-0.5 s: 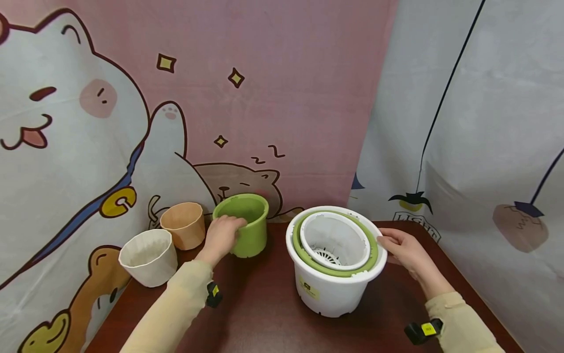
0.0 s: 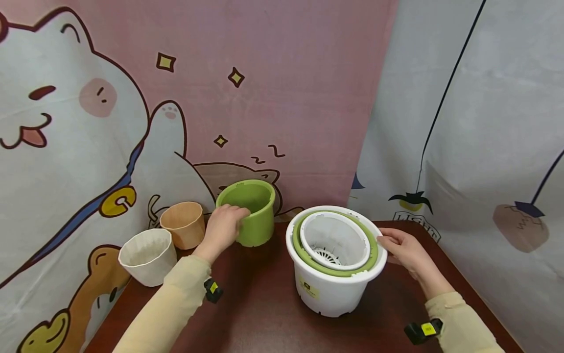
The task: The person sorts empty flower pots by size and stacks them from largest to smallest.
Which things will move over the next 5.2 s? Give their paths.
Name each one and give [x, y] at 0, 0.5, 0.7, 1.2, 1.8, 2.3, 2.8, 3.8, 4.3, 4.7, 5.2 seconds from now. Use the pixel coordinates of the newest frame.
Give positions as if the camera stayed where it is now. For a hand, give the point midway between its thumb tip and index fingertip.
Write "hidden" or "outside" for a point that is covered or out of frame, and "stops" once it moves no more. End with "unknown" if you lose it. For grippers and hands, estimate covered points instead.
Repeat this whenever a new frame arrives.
small green flower pot: [248, 212] [251, 199] [254, 192] [263, 181] [280, 177] [299, 179] [316, 182] [344, 197] [348, 211] [348, 218] [346, 226]
left hand: [250, 218] [253, 206] [254, 202] [263, 192] [277, 188] [292, 188] [308, 190] [336, 209] [338, 220] [338, 227] [339, 239]

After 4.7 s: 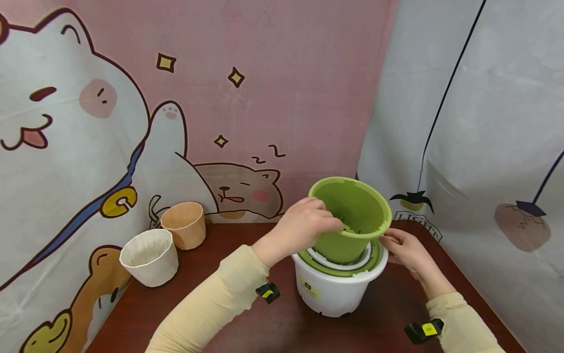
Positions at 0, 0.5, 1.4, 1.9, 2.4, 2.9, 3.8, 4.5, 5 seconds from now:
small green flower pot: [349, 218] [347, 226] [342, 231] stops
left hand: [339, 227] [340, 239] [336, 246] [334, 246] [333, 249] [335, 251] [316, 238] [290, 235] [273, 241]

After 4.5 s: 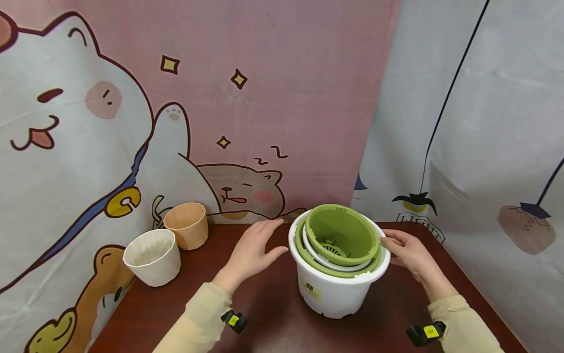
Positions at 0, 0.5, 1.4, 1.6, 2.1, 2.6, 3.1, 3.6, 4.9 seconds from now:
cream faceted flower pot: [152, 258] [152, 258] [152, 258] [152, 258] [152, 258] [152, 258] [152, 258] [152, 257] [167, 258]
left hand: [291, 235] [275, 242] [245, 250] [235, 249] [205, 247] [183, 250] [172, 252] [168, 258] [177, 265]

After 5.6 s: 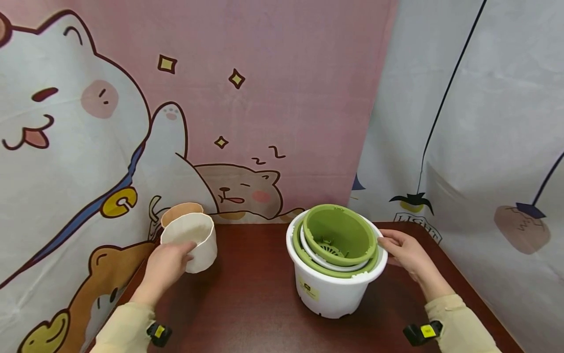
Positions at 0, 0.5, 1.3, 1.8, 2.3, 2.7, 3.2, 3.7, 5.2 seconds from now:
cream faceted flower pot: [190, 242] [206, 226] [237, 204] [257, 193] [279, 183] [296, 178] [313, 182] [331, 190] [339, 229]
left hand: [198, 255] [211, 243] [240, 223] [259, 213] [275, 204] [291, 201] [310, 205] [322, 210] [333, 243]

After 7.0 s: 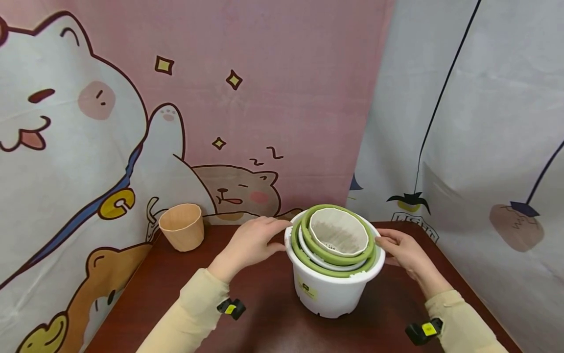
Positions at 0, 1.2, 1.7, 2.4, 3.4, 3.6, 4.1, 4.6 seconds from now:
left hand: [296, 238] [251, 250] [227, 249] [208, 237] [199, 225] [199, 225] [201, 230] [202, 235]

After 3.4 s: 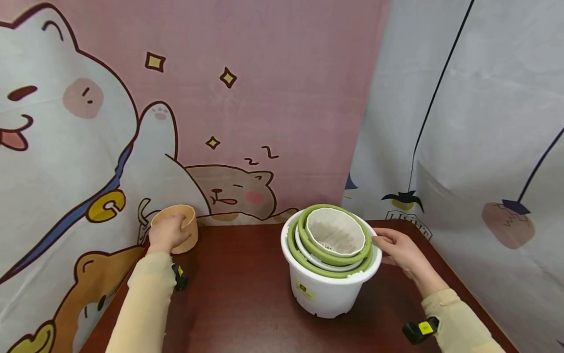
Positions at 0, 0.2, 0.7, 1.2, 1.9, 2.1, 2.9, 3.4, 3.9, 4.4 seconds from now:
small peach flower pot: [175, 228] [175, 228] [175, 229] [175, 228] [177, 230] [178, 230] [183, 237] [189, 239] [199, 241] [210, 240]
left hand: [193, 227] [193, 227] [195, 231] [196, 237] [192, 240] [193, 240] [192, 242] [193, 242] [201, 246] [210, 246]

